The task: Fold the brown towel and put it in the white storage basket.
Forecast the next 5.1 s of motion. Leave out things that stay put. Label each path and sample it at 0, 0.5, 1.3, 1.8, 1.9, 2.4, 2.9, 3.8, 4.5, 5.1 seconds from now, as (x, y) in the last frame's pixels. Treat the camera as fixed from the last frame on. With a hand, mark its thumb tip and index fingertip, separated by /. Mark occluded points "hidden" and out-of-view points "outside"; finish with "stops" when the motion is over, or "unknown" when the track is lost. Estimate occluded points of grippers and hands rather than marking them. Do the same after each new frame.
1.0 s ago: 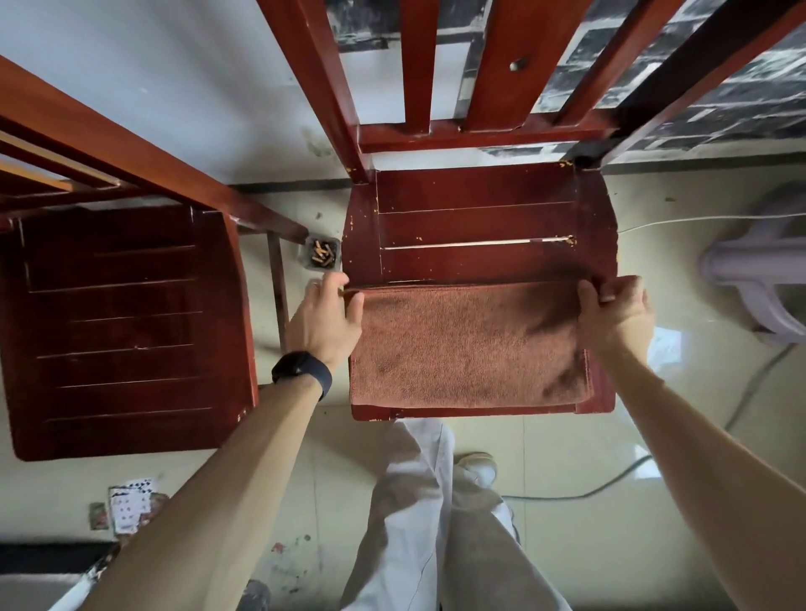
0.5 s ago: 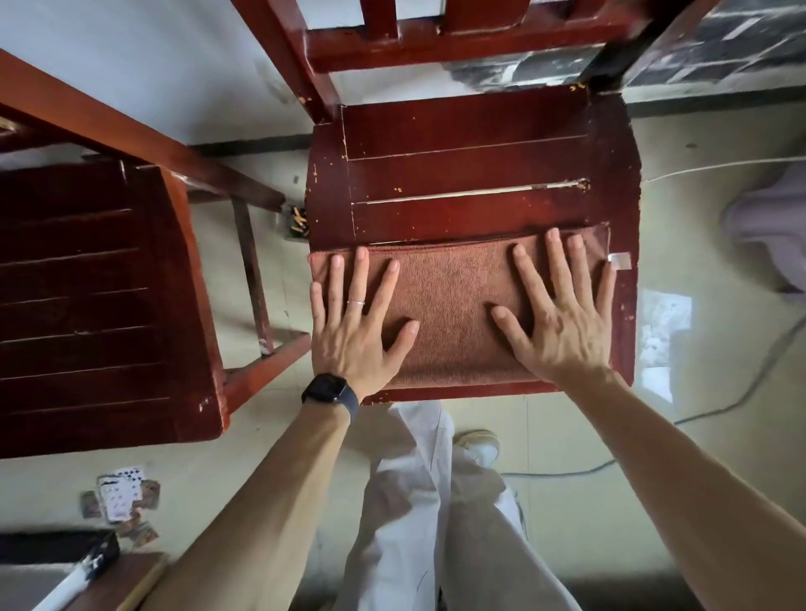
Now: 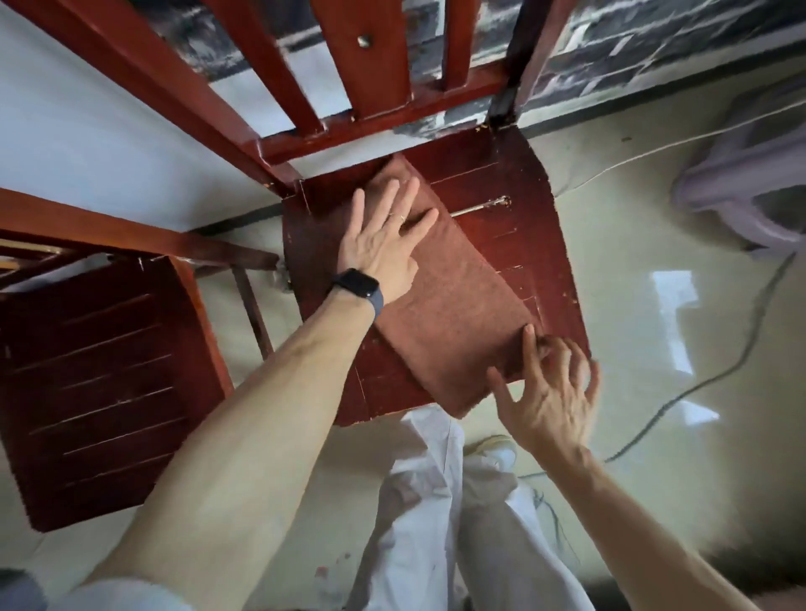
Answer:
brown towel: (441, 290) (431, 271) (450, 373) (439, 316) (436, 304) (439, 299) (438, 297) (453, 301) hidden hidden
left hand: (407, 258)/(431, 207) (412, 379)/(384, 367) (410, 483)/(405, 473) (372, 302)/(368, 302) (371, 271)/(369, 279) (376, 249)/(368, 264) (423, 316)/(424, 272) (395, 299)/(387, 291) unknown
right hand: (496, 371)/(534, 333) (508, 361)/(517, 361) (537, 467)/(541, 453) (503, 284)/(503, 281) (491, 246)/(496, 253) (490, 229)/(499, 244) (444, 308)/(449, 267) (510, 318)/(510, 307) unknown

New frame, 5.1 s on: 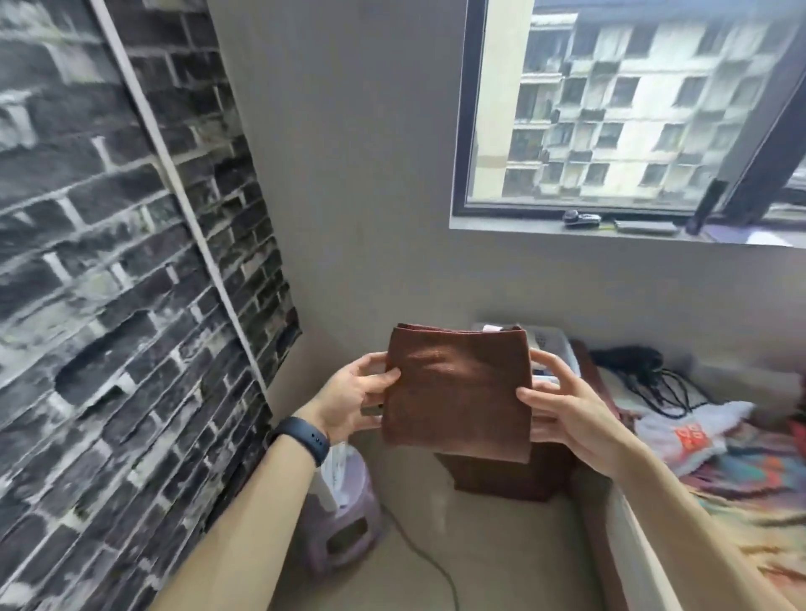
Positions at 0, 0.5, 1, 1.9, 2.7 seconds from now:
brown towel: (457, 392) (491, 331) (524, 345) (515, 346) (514, 344)
left hand: (401, 374)/(402, 362) (452, 310)/(453, 309) (496, 329)/(495, 332) (490, 332)/(480, 339) (509, 343)/(500, 332)
right hand: (518, 394)/(515, 357) (535, 332)/(538, 306) (554, 341)/(550, 332) (540, 341)/(539, 338) (522, 345)/(524, 334)

